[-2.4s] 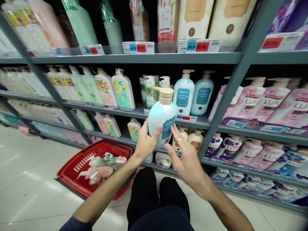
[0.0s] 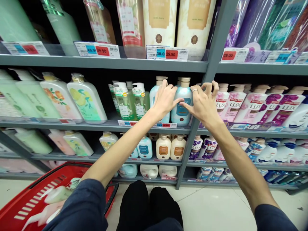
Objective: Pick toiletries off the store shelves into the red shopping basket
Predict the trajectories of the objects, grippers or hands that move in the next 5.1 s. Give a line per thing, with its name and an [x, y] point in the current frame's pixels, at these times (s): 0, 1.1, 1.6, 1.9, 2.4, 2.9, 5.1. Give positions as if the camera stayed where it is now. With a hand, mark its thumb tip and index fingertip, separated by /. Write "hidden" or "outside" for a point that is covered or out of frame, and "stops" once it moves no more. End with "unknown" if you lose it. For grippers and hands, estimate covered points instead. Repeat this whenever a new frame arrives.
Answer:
left hand: [187, 98]/[179, 94] [189, 96]/[178, 94] [188, 95]/[179, 94] [186, 95]/[179, 95] [150, 124]/[150, 123] [151, 122]/[151, 124] unknown
right hand: [179, 101]/[187, 86] [179, 100]/[185, 86] [177, 99]/[185, 87] [177, 98]/[186, 86] [178, 125]/[177, 123] [176, 123]/[178, 123] unknown

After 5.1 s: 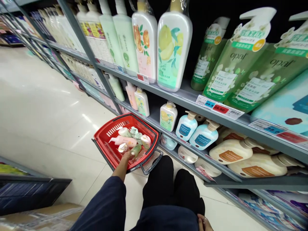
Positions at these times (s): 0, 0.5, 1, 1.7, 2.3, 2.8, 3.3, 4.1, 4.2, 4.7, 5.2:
green Opal pump bottle: hidden [120, 151] [145, 197] [218, 153] [213, 36] outside [207, 19] [204, 34] [204, 38] [200, 63] [200, 65]

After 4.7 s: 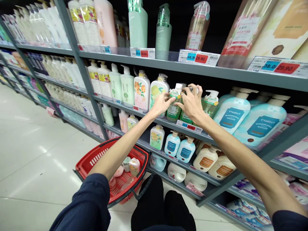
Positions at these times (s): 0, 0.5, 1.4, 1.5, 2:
left hand: [176, 98]/[173, 96] [179, 93]/[176, 89] [181, 96]/[177, 94] [182, 96]/[177, 91] [179, 94]/[176, 89]
right hand: [170, 102]/[175, 94] [175, 98]/[178, 93] [180, 96]/[180, 94] [180, 96]/[180, 94] [192, 97]/[190, 92]

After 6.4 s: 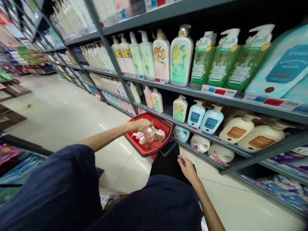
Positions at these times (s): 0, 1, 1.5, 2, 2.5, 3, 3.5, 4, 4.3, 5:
pink Opal pump bottle: hidden [189, 136] [173, 134] [172, 141] [218, 140] outside outside hidden hidden hidden
right hand: [181, 167]/[179, 165] [195, 143]/[179, 139] [182, 149]/[180, 138] [190, 145]/[187, 138] [220, 134]/[225, 121] outside outside unknown

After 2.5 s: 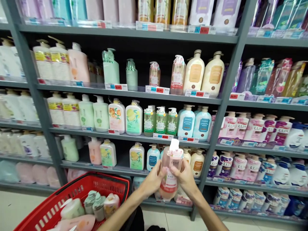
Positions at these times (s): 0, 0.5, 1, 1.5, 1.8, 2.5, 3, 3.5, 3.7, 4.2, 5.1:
pink Opal pump bottle: [171, 172] [170, 107] [153, 64] [146, 33] outside [153, 9] [156, 37] [158, 55] [160, 58] stops
pink Opal pump bottle: [178, 76] [178, 76] [178, 76] [178, 76] [178, 76] [178, 76] [178, 76] [178, 76] [178, 76] [178, 76] [176, 68]
left hand: [165, 166]/[170, 161] [166, 111]/[167, 106] [157, 82]/[158, 80] [147, 60]/[145, 77] [118, 20]/[127, 60] [154, 37]/[152, 48] [160, 51]/[156, 60] [161, 71]/[159, 75] [161, 75]/[161, 77] [161, 67]/[161, 76] [161, 66]/[161, 75]
right hand: [170, 167]/[171, 156] [168, 100]/[170, 101] [149, 69]/[161, 66] [136, 28]/[153, 53] outside/[139, 43] [152, 17]/[157, 24] [155, 48]/[159, 46] [156, 57]/[159, 58] [156, 59]/[161, 64] [159, 63]/[165, 66] [166, 50]/[167, 52]

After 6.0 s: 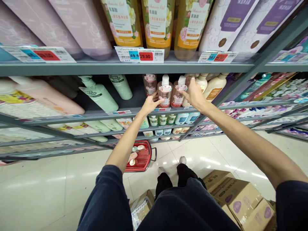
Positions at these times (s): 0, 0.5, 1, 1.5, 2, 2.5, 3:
left hand: [165, 101]/[162, 92] [163, 101]/[160, 94] [158, 109]/[158, 108] [161, 108]/[160, 109] [161, 107]/[160, 109] [153, 109]/[153, 110] [165, 96]/[158, 83]

